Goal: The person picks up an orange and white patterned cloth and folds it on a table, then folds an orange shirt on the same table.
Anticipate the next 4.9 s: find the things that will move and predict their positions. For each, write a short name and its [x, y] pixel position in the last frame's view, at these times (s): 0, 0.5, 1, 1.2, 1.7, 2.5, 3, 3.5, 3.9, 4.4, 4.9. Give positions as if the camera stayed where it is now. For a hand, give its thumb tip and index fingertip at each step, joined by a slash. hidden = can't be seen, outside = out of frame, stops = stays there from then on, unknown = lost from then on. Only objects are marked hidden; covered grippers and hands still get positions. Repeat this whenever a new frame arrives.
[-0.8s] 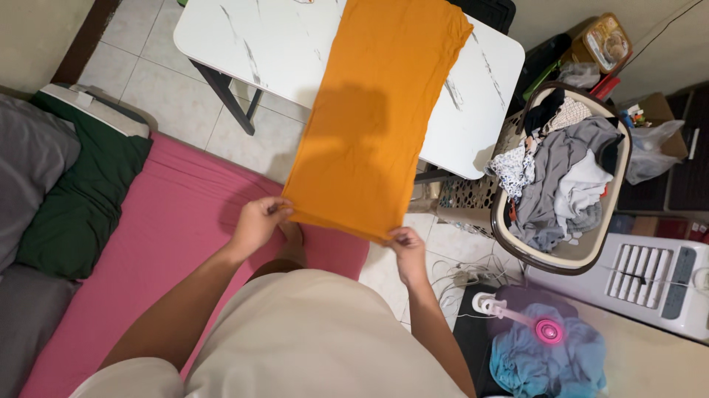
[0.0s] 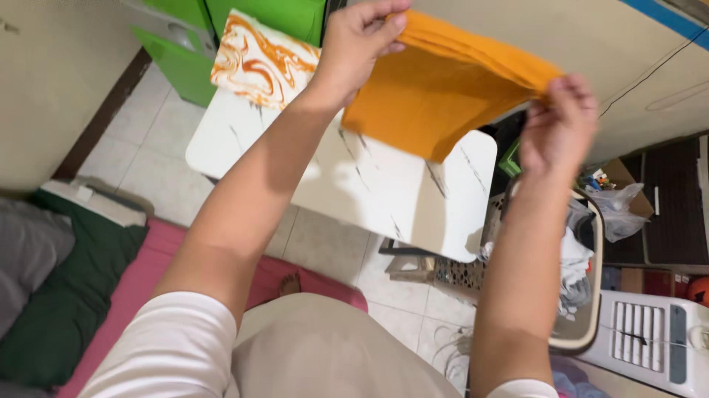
orange shirt: [438, 88] [368, 141] [368, 145] [368, 148] [365, 160] [377, 142] [375, 146] [389, 142] stops
left hand: [395, 31]/[401, 17] [305, 174]/[308, 171] [306, 195]/[312, 192] [303, 202]/[308, 200] [295, 229]/[299, 229] [349, 193]/[350, 185] [359, 185]/[359, 165] [361, 159]/[359, 137] [379, 133]/[377, 117] [378, 143]/[368, 122] [358, 188]/[348, 164]
right hand: [551, 93]/[568, 88] [397, 213]/[398, 205] [394, 207]/[390, 202] [388, 220]/[386, 217] [379, 251]/[379, 249] [377, 234]/[377, 239] [363, 182]/[371, 164] [400, 172]/[411, 155] [402, 146]/[410, 126] [414, 149]/[427, 131] [396, 195]/[412, 178]

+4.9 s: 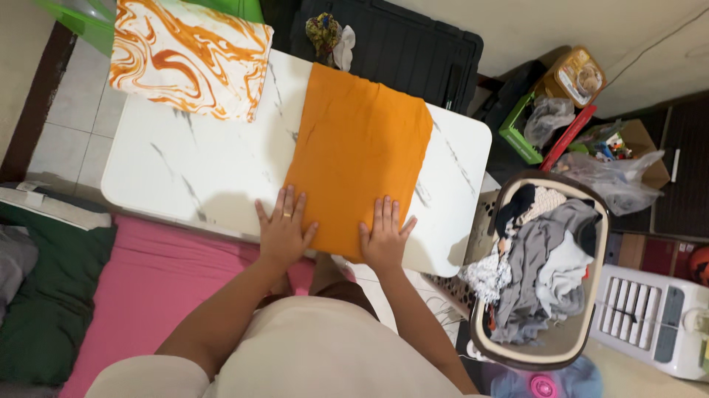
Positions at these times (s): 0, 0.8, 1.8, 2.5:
orange shirt: [357, 164] [352, 168] [374, 153] [377, 159]
left hand: [315, 224]/[301, 194] [331, 214]/[326, 184] [347, 141]/[333, 118] [367, 119]/[359, 93]
right hand: [362, 225]/[381, 202] [350, 220]/[366, 192] [414, 157]/[429, 135] [402, 133]/[413, 109]

